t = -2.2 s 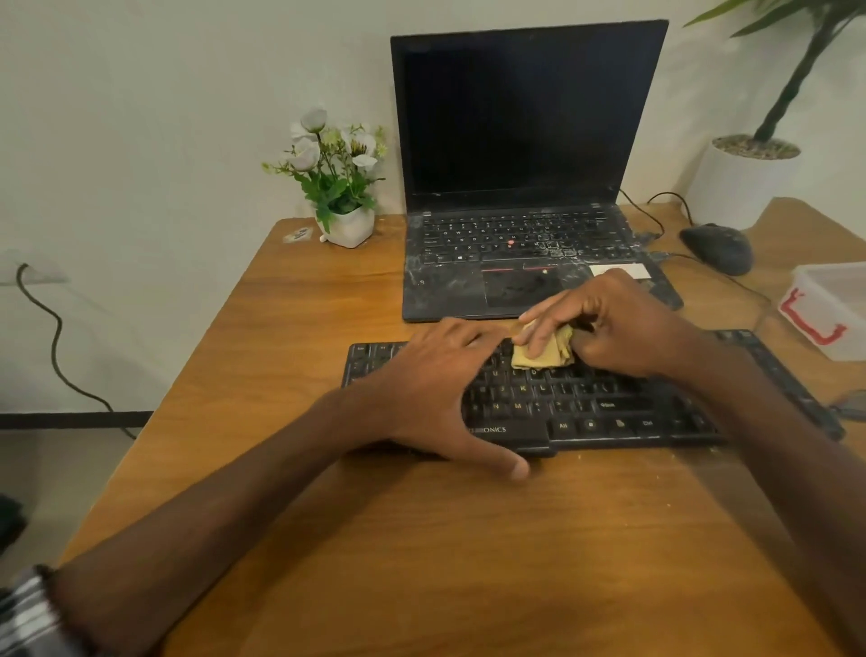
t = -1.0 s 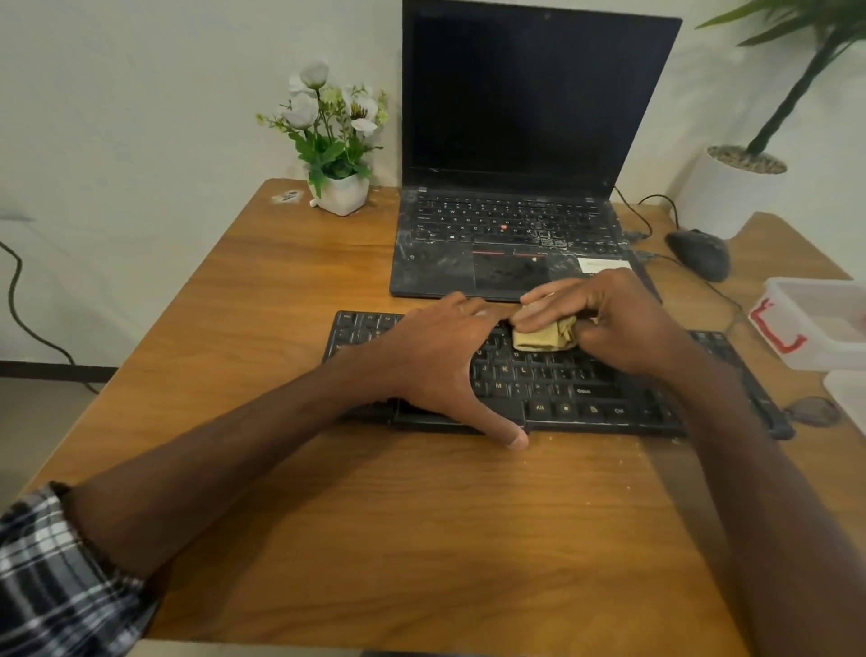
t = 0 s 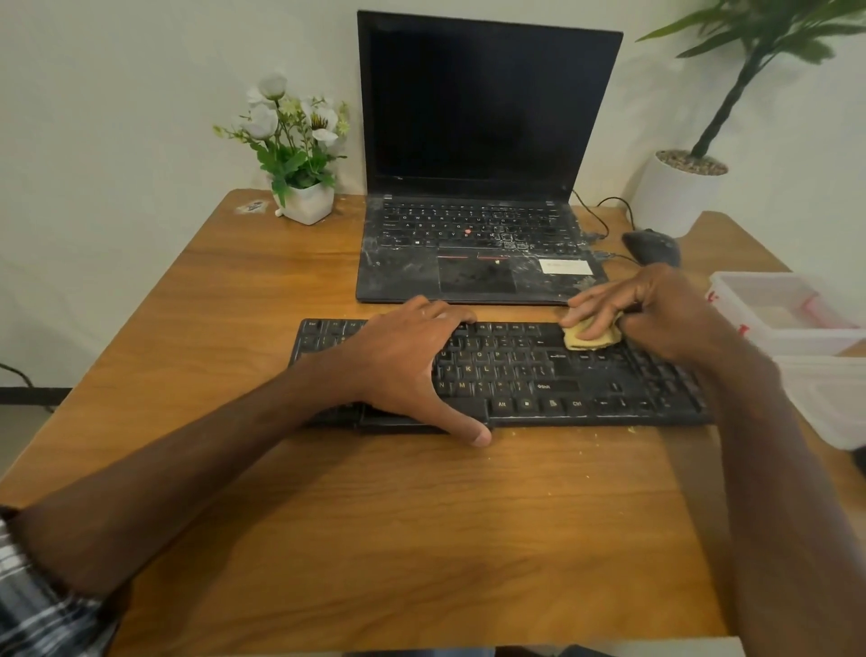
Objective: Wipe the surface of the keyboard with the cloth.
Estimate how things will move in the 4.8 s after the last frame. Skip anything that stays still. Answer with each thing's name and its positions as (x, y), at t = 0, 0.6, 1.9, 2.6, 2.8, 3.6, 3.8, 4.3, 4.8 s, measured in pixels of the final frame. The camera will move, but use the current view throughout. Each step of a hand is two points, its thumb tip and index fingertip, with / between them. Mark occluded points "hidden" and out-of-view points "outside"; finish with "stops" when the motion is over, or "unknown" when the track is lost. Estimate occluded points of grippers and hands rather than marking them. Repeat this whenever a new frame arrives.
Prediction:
yellow cleaning cloth: (593, 333) (619, 297) (569, 317) (613, 315) (610, 316) (654, 304) (652, 317) (676, 310) (679, 313)
left hand: (483, 442)/(481, 312) (485, 440)/(482, 312) (486, 441)/(483, 313) (489, 443)/(490, 309) (543, 443)/(534, 310) (590, 436)/(561, 321) (590, 435)/(557, 323) (590, 435)/(560, 318) (588, 436)/(564, 312)
right hand: (618, 330)/(583, 330) (623, 299)/(605, 271) (559, 314)/(571, 296) (601, 307)/(611, 292) (593, 294)/(601, 315) (649, 312)/(648, 284) (648, 322)/(651, 297) (668, 314)/(670, 286) (683, 319)/(683, 289)

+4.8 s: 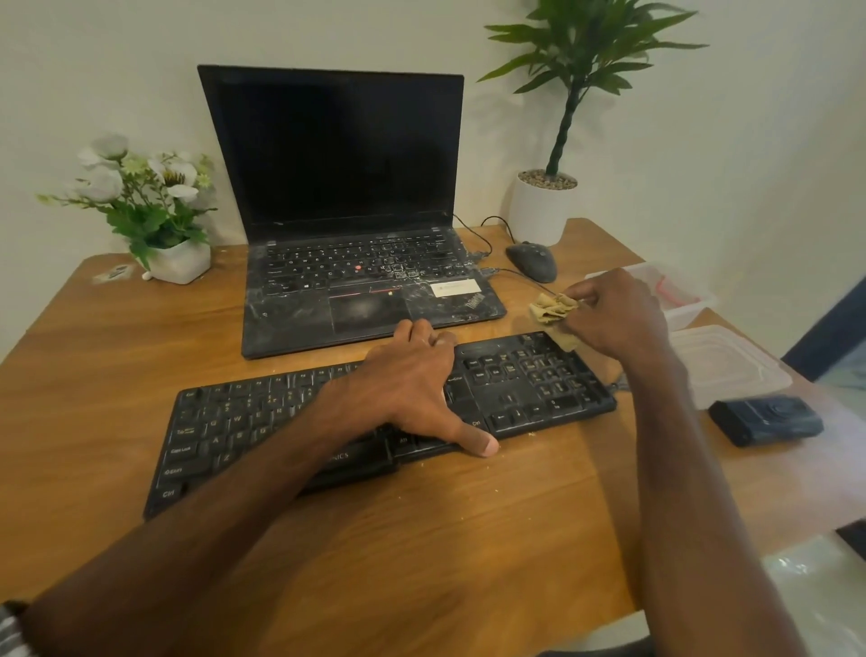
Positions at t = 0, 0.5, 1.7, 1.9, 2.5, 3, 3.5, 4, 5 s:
yellow cleaning cloth: (556, 316) (579, 333) (530, 350) (533, 341) (517, 342) (497, 353) (473, 359) (478, 349) (466, 361)
left hand: (491, 451)/(456, 333) (492, 451)/(452, 344) (494, 452)/(448, 343) (495, 453)/(450, 343) (494, 449)/(451, 340) (496, 450)/(447, 343) (492, 446)/(441, 359) (498, 451)/(448, 333) (347, 495)/(318, 354)
right hand: (560, 320)/(555, 293) (580, 344)/(573, 315) (558, 357)/(528, 350) (538, 353)/(530, 342) (523, 353)/(509, 338) (510, 358)/(493, 327) (492, 372)/(470, 353) (468, 350)/(472, 348) (462, 358)/(466, 363)

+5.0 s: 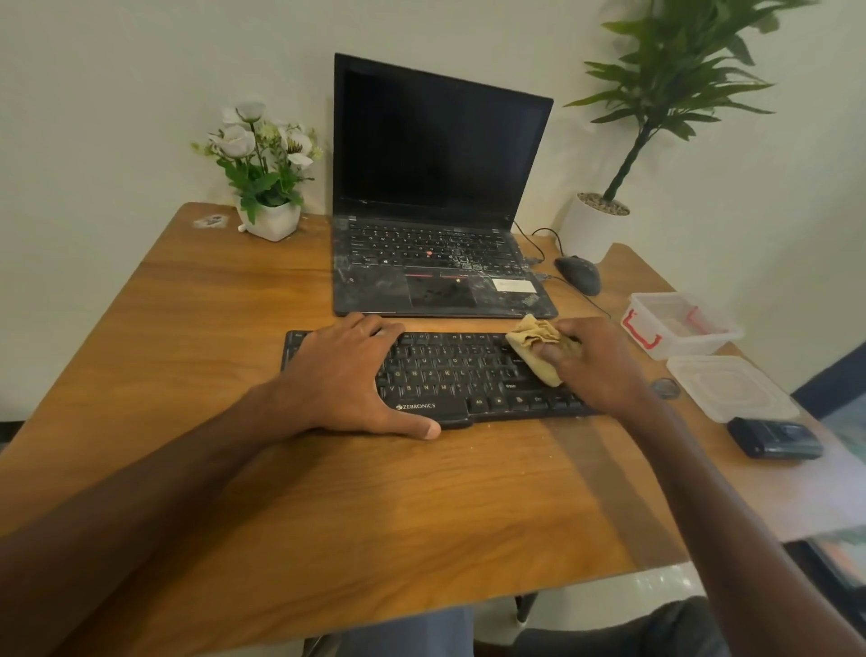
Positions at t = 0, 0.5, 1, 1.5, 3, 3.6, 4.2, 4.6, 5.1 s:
yellow cleaning cloth: (537, 345) (516, 337) (504, 341) (466, 351) (420, 354) (415, 357) (445, 351) (391, 346) (365, 351)
left hand: (439, 435)/(410, 319) (439, 434)/(408, 321) (439, 434)/(408, 319) (440, 434)/(408, 321) (439, 433)/(403, 332) (438, 436)/(405, 338) (321, 445)/(324, 323) (322, 441)/(321, 327) (325, 437)/(323, 326)
right hand: (534, 342)/(538, 347) (529, 344)/(512, 332) (520, 347)/(499, 331) (490, 351)/(462, 343) (443, 358)/(421, 349) (430, 363)/(407, 345) (453, 360)/(430, 334) (405, 352)/(383, 334) (378, 362)/(354, 351)

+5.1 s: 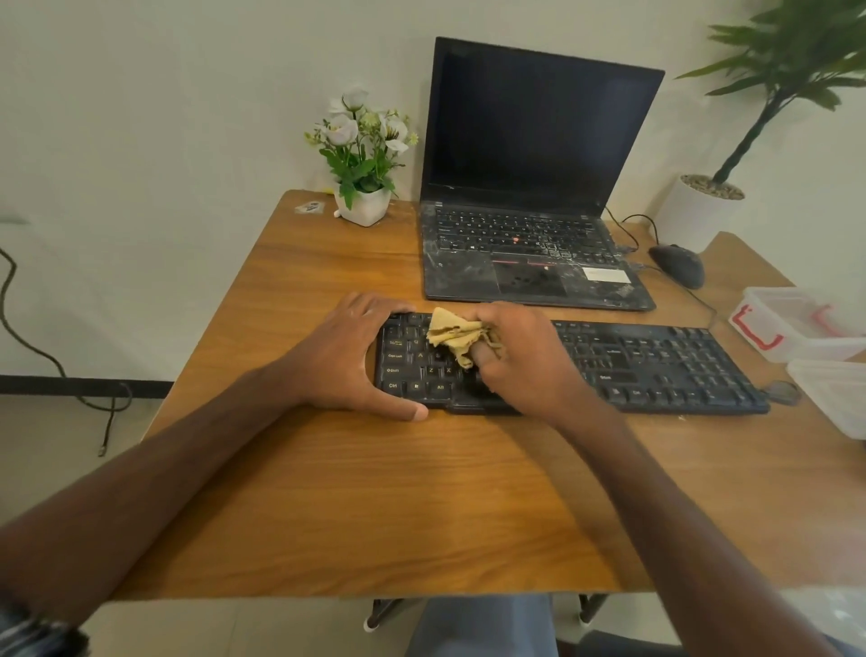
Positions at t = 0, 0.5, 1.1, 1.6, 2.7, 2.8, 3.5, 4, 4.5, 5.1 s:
yellow cleaning cloth: (459, 335) (444, 335) (424, 330) (428, 324) (399, 330) (408, 331) (422, 328) (394, 339) (388, 353) (422, 387)
left hand: (422, 414)/(416, 308) (423, 413)/(418, 307) (422, 411)/(412, 308) (421, 413)/(409, 315) (424, 412)/(387, 260) (422, 414)/(391, 262) (404, 420)/(395, 267) (403, 420)/(393, 264) (401, 417)/(395, 266) (396, 418)/(404, 301)
right hand: (471, 346)/(448, 334) (455, 345)/(436, 325) (415, 336)/(429, 324) (414, 332)/(429, 322) (405, 342)/(380, 329) (419, 336)/(393, 324) (441, 340)/(402, 314) (425, 355)/(384, 346) (413, 354)/(372, 349) (450, 382)/(399, 386)

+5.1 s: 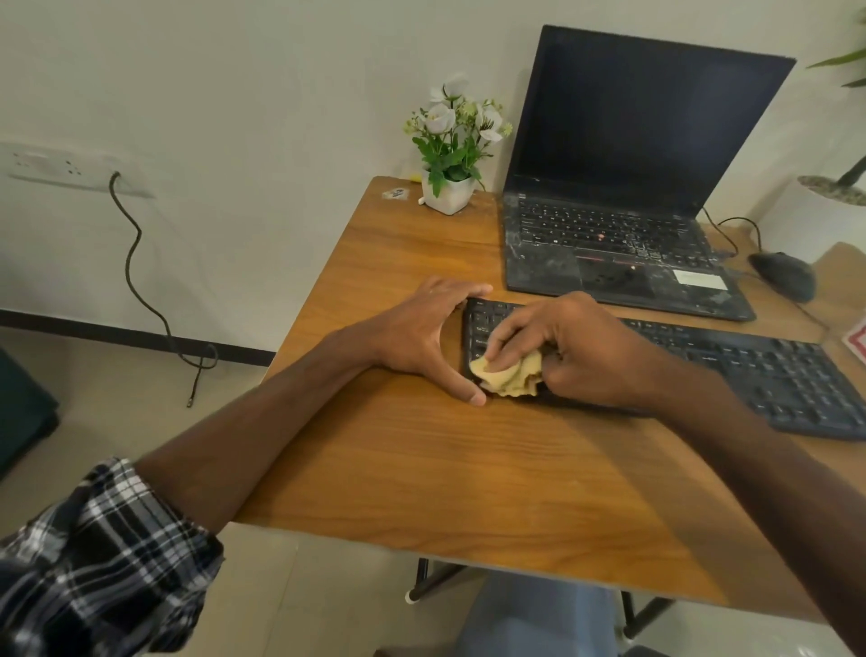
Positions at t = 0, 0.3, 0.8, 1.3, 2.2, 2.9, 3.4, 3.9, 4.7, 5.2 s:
yellow cleaning cloth: (509, 373) (504, 358) (565, 395) (581, 395) (606, 401) (622, 385) (721, 413) (729, 412) (722, 412) (785, 453)
left hand: (477, 400)/(488, 289) (480, 400)/(496, 295) (479, 396)/(495, 294) (478, 396)/(494, 295) (547, 409)/(551, 294) (559, 415)/(580, 308) (559, 412)/(587, 303) (559, 414)/(591, 301) (683, 429)/(684, 319) (684, 435)/(662, 346)
right hand: (536, 371)/(487, 369) (541, 347)/(482, 345) (579, 385)/(545, 389) (606, 394)/(572, 389) (647, 398)/(589, 377) (646, 384)/(606, 366) (734, 404)/(693, 398) (744, 409)/(707, 396) (730, 425)/(708, 390) (805, 463)/(762, 437)

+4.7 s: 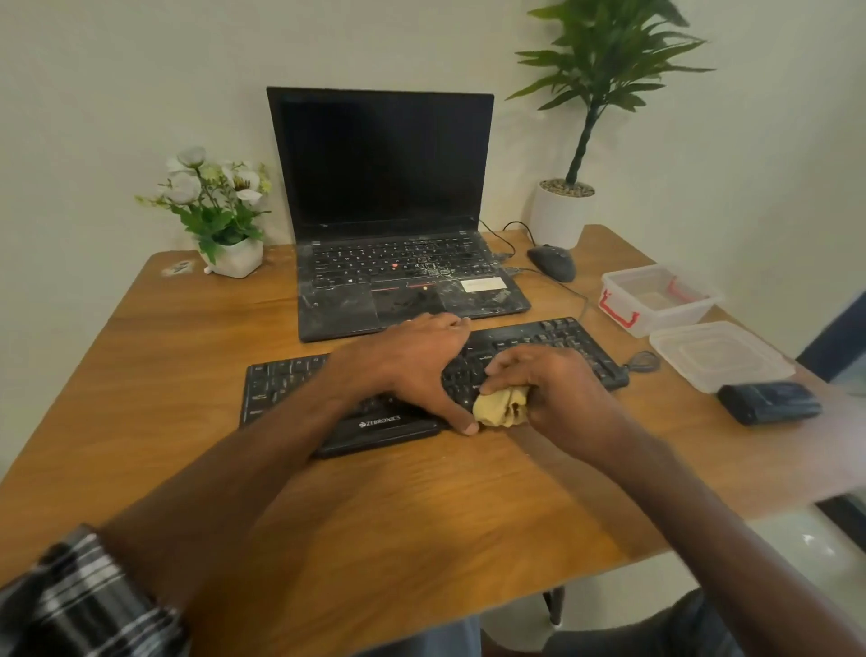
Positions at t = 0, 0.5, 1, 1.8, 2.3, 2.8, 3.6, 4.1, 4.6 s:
yellow cleaning cloth: (502, 405) (554, 425) (549, 408) (589, 378) (603, 381) (598, 369) (612, 380) (614, 390) (553, 412)
left hand: (472, 433)/(464, 328) (477, 437)/(459, 355) (474, 434)/(455, 359) (482, 425)/(464, 339) (478, 423)/(468, 334) (478, 429)/(472, 337) stops
right hand: (513, 414)/(484, 390) (573, 427)/(531, 419) (575, 406)/(535, 397) (610, 379)/(579, 357) (633, 375)/(587, 368) (626, 365)/(586, 354) (607, 396)/(600, 359) (617, 407)/(614, 382) (575, 421)/(553, 407)

